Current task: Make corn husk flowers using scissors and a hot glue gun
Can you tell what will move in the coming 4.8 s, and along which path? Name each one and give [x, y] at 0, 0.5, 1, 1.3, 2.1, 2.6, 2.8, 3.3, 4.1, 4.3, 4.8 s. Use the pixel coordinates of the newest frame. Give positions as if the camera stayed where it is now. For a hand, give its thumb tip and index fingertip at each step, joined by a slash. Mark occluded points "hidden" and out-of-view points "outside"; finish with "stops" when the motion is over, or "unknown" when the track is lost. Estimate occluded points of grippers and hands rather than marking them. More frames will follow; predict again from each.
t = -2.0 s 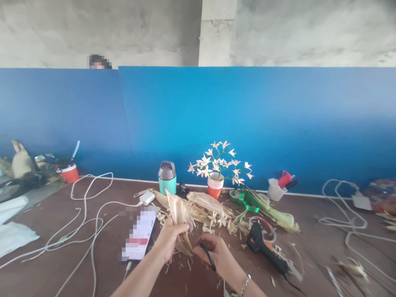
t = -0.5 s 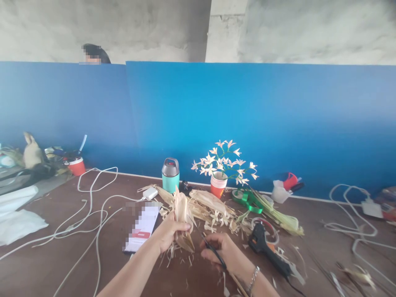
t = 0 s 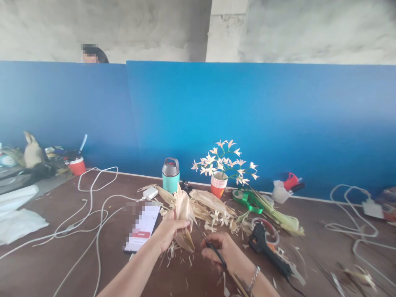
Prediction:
left hand: [191, 223]/[188, 212] [192, 224]/[190, 210] [192, 227]/[191, 228] [191, 219]/[191, 222] [192, 223]/[192, 224] [192, 225]/[193, 225] [192, 225]/[193, 225] [192, 224]/[193, 225] [188, 211]/[185, 214] [188, 211]/[187, 215] [190, 212]/[189, 214]

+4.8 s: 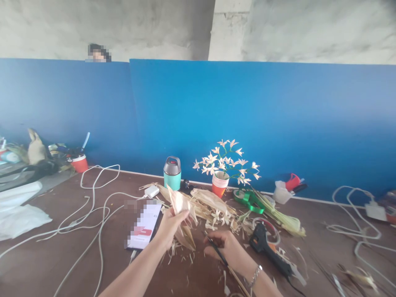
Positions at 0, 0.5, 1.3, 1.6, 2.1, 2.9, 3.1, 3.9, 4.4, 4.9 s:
pale dried corn husk piece: [181, 204] [177, 204] [177, 205] [177, 205] [177, 205] [193, 216] [193, 217] [191, 215] [181, 207] [180, 205]
black-handled scissors: [212, 242] [212, 242] [211, 241] [211, 241] [209, 240] [217, 227] [217, 227] [216, 228] [216, 233] [222, 247]
left hand: [192, 210]/[191, 213] [190, 212]/[190, 210] [192, 213]/[190, 209] [192, 213]/[189, 209] [191, 214]/[192, 214] [202, 231]/[200, 223] [206, 232]/[203, 223] [205, 231]/[203, 224] [195, 219]/[193, 214] [192, 216]/[190, 212]
right hand: [202, 254]/[204, 249] [202, 251]/[204, 247] [199, 248]/[204, 246] [199, 248]/[205, 246] [200, 250]/[205, 247] [204, 234]/[210, 226] [204, 234]/[209, 226] [203, 235]/[209, 226] [209, 241]/[209, 234] [219, 257]/[215, 252]

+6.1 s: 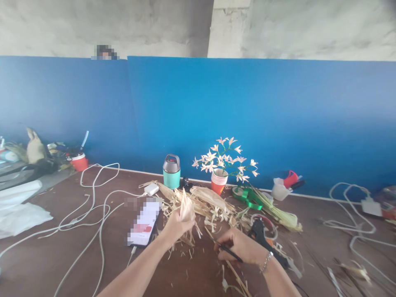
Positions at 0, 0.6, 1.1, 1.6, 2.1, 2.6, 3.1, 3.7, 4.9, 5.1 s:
pale dried corn husk piece: [185, 205] [184, 207] [197, 214] [189, 206] [173, 200] [183, 209] [183, 208] [189, 209] [199, 212] [192, 208]
black-handled scissors: [223, 247] [219, 219] [220, 221] [221, 219] [206, 240] [203, 232] [203, 237] [205, 230] [217, 222] [216, 221]
left hand: [195, 222]/[194, 218] [198, 216]/[197, 212] [201, 219]/[204, 220] [194, 211]/[191, 209] [179, 201]/[177, 204] [195, 212]/[194, 215] [192, 210]/[191, 214] [197, 214]/[194, 217] [205, 221]/[206, 218] [199, 217]/[197, 217]
right hand: [220, 257]/[217, 257] [209, 228]/[210, 222] [208, 226]/[212, 219] [212, 220]/[211, 218] [197, 251]/[200, 247] [196, 236]/[197, 239] [189, 235]/[197, 241] [197, 230]/[198, 235] [204, 227]/[211, 219] [204, 225]/[207, 222]

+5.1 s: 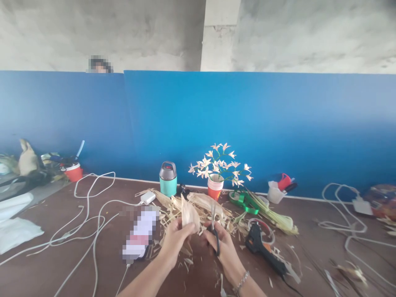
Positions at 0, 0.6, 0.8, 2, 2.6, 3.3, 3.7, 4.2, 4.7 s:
black-handled scissors: [213, 228] [200, 243] [201, 241] [202, 240] [204, 241] [205, 243] stops
left hand: [196, 224]/[194, 224] [190, 218]/[188, 222] [192, 220]/[190, 223] [192, 221]/[189, 224] [191, 221]/[189, 223] stops
right hand: [201, 232]/[205, 229] [192, 246]/[192, 248] [193, 244]/[194, 246] [194, 243]/[197, 246] [193, 245]/[199, 248] [194, 250]/[202, 251] [196, 251]/[199, 249] [194, 254]/[199, 251] [194, 254]/[198, 253]

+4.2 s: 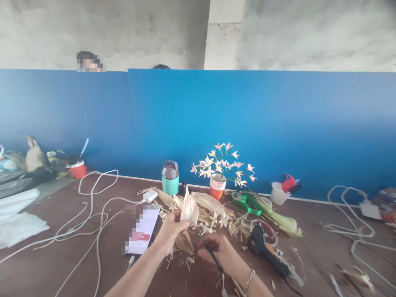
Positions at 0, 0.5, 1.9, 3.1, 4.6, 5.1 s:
black-handled scissors: [207, 245] [207, 245] [206, 243] [204, 243] [210, 233] [207, 245]
left hand: [191, 223]/[191, 221] [193, 223]/[191, 221] [196, 225]/[193, 225] [194, 220]/[196, 221] [192, 217]/[192, 214] [188, 215]/[185, 220]
right hand: [195, 253]/[200, 251] [195, 253]/[200, 252] [193, 251]/[200, 250] [193, 247]/[199, 248] [203, 234]/[202, 233] [198, 252]/[198, 252]

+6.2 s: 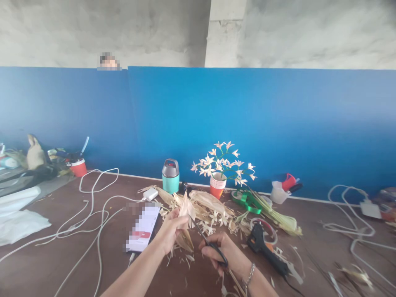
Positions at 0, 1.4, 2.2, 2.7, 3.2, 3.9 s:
left hand: [189, 219]/[186, 215] [190, 213]/[187, 221] [194, 221]/[193, 224] [194, 221]/[193, 225] stops

